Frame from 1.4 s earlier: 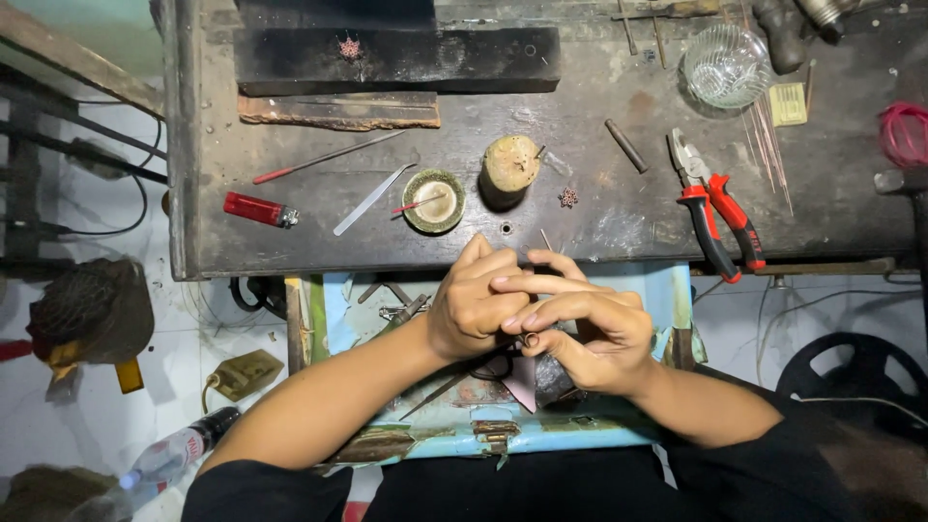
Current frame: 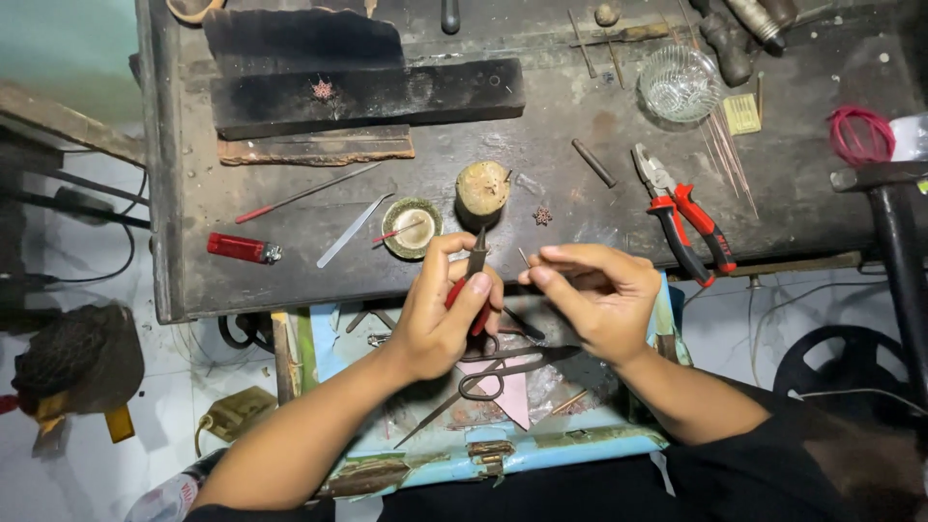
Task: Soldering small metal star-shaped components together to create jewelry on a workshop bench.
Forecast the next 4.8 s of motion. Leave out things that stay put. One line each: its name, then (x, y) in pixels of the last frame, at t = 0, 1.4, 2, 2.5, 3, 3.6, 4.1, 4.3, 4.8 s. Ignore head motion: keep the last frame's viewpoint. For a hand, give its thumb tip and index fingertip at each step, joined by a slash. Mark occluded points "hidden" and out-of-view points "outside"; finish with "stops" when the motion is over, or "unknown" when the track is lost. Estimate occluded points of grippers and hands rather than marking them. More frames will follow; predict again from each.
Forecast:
small red-handled pliers: (471, 283) (462, 269) (461, 267) (463, 267) (464, 269) (465, 270) (467, 270) (471, 269) (478, 293)
left hand: (477, 277)/(483, 251) (478, 266)/(480, 239) (477, 264)/(479, 239) (478, 265)/(480, 240) (481, 267)/(483, 242) (482, 269)/(484, 241) (485, 270)/(487, 243) (487, 272)/(491, 244) (477, 282)/(504, 274)
right hand: (529, 272)/(543, 259) (519, 295)/(525, 256) (517, 287)/(523, 260) (515, 282)/(524, 253) (510, 284)/(516, 269) (520, 290)/(528, 273) (519, 289)/(520, 262) (518, 290)/(526, 262) (529, 276)/(532, 255)

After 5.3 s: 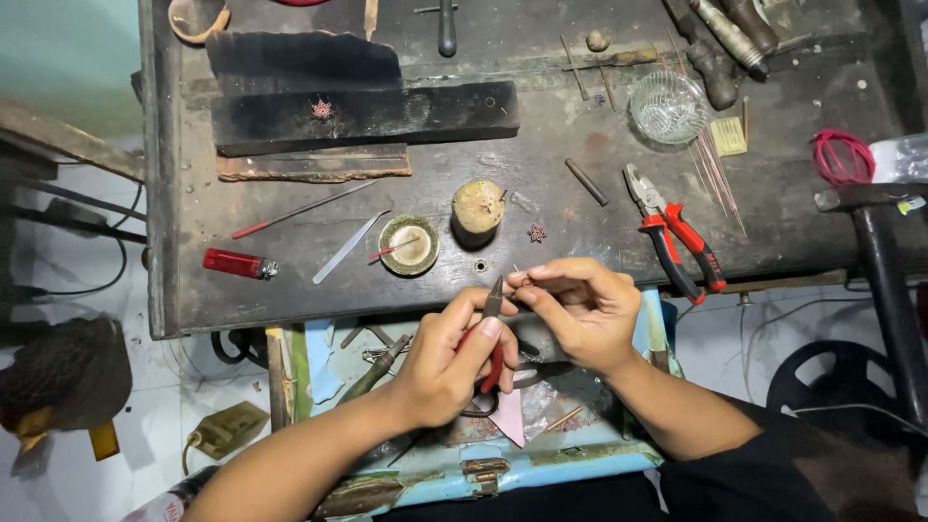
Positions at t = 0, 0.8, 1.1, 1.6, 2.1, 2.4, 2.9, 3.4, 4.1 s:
small red-handled pliers: (489, 325) (496, 334) stops
small copper wire ring: (519, 281) (517, 290) (517, 291) stops
left hand: (496, 322)/(513, 317) (506, 337)/(524, 329) (505, 340)/(524, 334) (504, 345)/(524, 341) (506, 346)/(518, 350) (506, 348)/(519, 351) (504, 341)/(519, 345) (504, 340)/(517, 347) (503, 341)/(526, 356)
right hand: (521, 291)/(534, 277) (523, 290)/(527, 283) (523, 292)/(528, 285) (524, 301)/(531, 292) (524, 304)/(533, 298) (522, 304)/(532, 300) (525, 297)/(529, 292) stops

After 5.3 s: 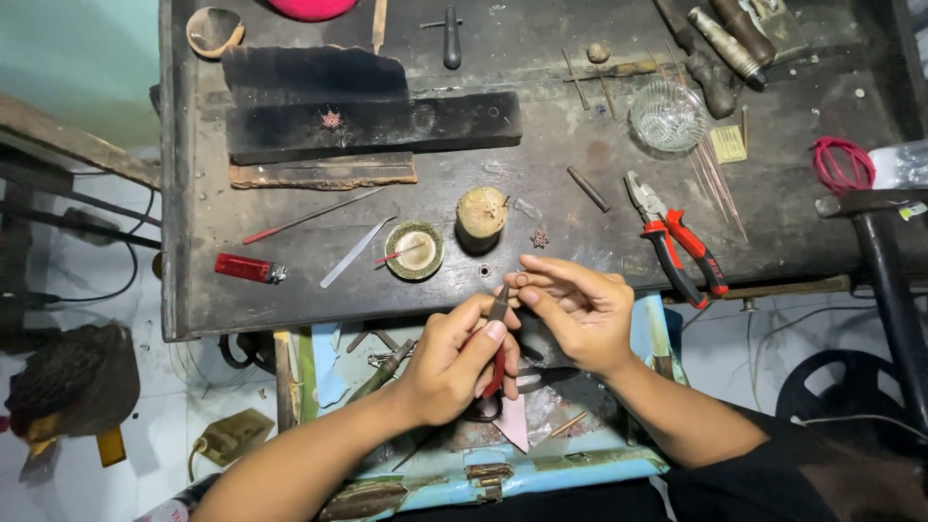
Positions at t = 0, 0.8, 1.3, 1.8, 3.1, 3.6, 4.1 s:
left hand: (497, 326)/(518, 333) (504, 330)/(525, 335) (504, 327)/(526, 335) (499, 327)/(523, 332) (496, 328)/(514, 342) (525, 423)/(515, 412) (507, 410)/(502, 396)
right hand: (522, 290)/(526, 261) (522, 292)/(533, 272) (522, 294)/(532, 277) (522, 288)/(523, 276) (517, 294)/(519, 279) (523, 293)/(533, 279) (514, 298)/(527, 277)

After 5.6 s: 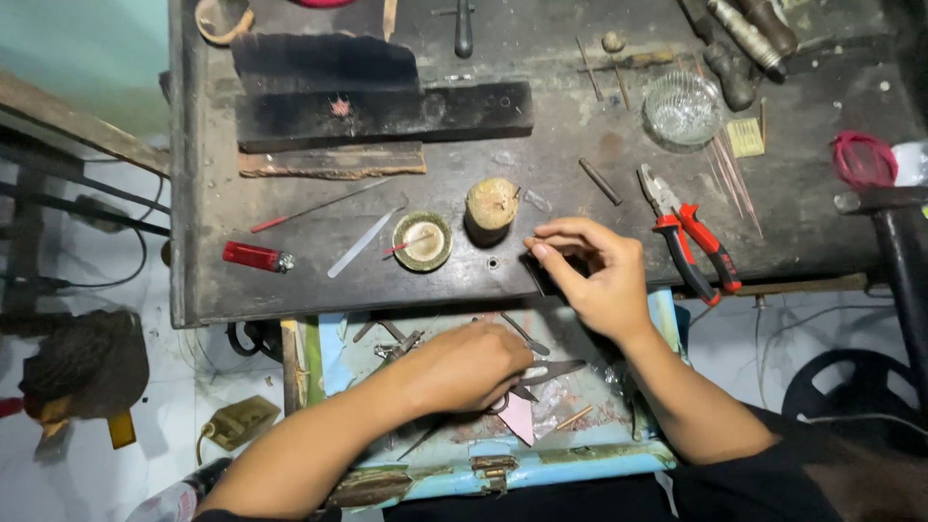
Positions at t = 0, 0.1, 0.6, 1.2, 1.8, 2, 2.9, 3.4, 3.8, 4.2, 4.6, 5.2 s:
curved steel tweezers: (365, 239) (365, 239) (365, 239) (365, 239) (365, 239) (365, 239) (342, 200) (313, 158) (322, 154) (348, 169) (405, 192) (537, 150)
copper star ornament: (341, 107) (341, 107) (341, 107) (341, 107) (341, 107) (341, 107) (341, 107) (341, 107) (339, 108) (370, 128) (434, 158) (564, 164)
left hand: (512, 378)/(516, 372) (515, 364)/(515, 363) (497, 311)/(495, 298) (513, 290)/(512, 283) (463, 257)/(473, 255) (380, 229)/(367, 216) (361, 197)/(358, 190) (317, 156)/(315, 152) (319, 154)/(322, 148) (339, 173)/(344, 169) (389, 199)/(396, 192) (529, 146)/(531, 145)
right hand: (534, 245)/(537, 229) (530, 255)/(532, 238) (533, 266)/(523, 250) (529, 268)/(520, 258) (635, 199)/(638, 188) (598, 204)/(595, 196) (543, 247)/(542, 233) (542, 247)/(547, 230) (538, 254)/(541, 237) (517, 287)/(513, 266) (514, 280)/(511, 274) (497, 356)/(478, 351)

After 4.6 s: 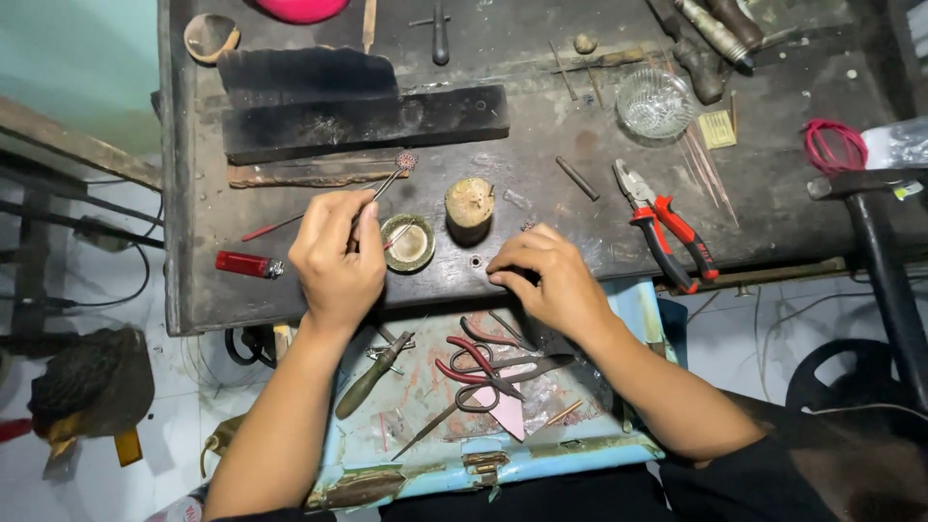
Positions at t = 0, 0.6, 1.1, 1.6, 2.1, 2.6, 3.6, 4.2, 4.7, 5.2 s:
curved steel tweezers: (377, 193) (503, 150) (491, 158) (324, 233) (316, 236) stops
copper star ornament: (406, 161) (534, 163) (526, 173) stops
thin red-handled flux brush: (396, 238) (396, 238) (396, 238) (396, 238) (384, 244) (381, 247) (386, 251) (427, 297) stops
left hand: (366, 202)/(372, 195) (500, 147)/(501, 147) (485, 149)/(487, 150) (324, 240)/(317, 221) (369, 262)/(370, 257) (360, 261)/(363, 260) (366, 261)/(368, 264) (398, 304)/(401, 309) stops
right hand: (494, 277)/(491, 271) (479, 350)/(459, 345) (464, 352)/(453, 352) (480, 287)/(472, 271) (480, 281)/(474, 265) (480, 281)/(476, 262) (482, 286)/(481, 264) (481, 295)/(485, 278) (478, 303)/(488, 291) (479, 305)/(489, 290)

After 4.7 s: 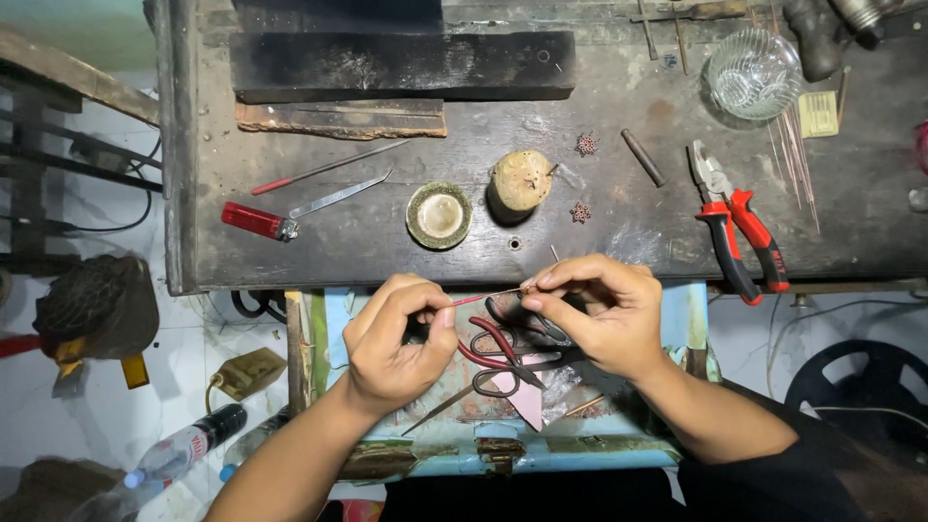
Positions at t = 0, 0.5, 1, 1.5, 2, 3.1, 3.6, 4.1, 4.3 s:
small copper wire ring: (525, 290) (525, 289) (525, 289) (523, 289) (523, 290) (446, 40) (360, 51) stops
thin red-handled flux brush: (477, 297) (477, 296) (477, 295) (477, 294) (474, 295) (398, 214) (392, 211) (401, 216) (419, 225)
left hand: (448, 302)/(448, 306) (448, 299)/(448, 304) (450, 299)/(450, 301) (447, 297)/(447, 299) (448, 297)/(448, 302) (373, 223)/(379, 225) (368, 224)/(373, 228) (377, 226)/(381, 227) (398, 232)/(398, 234)
right hand: (526, 296)/(541, 286) (526, 298)/(541, 283) (523, 299)/(538, 284) (522, 299)/(537, 287) (520, 296)/(538, 290) (462, 53)/(463, 34) (391, 37)/(363, 49) outside (610, 140)/(609, 132)

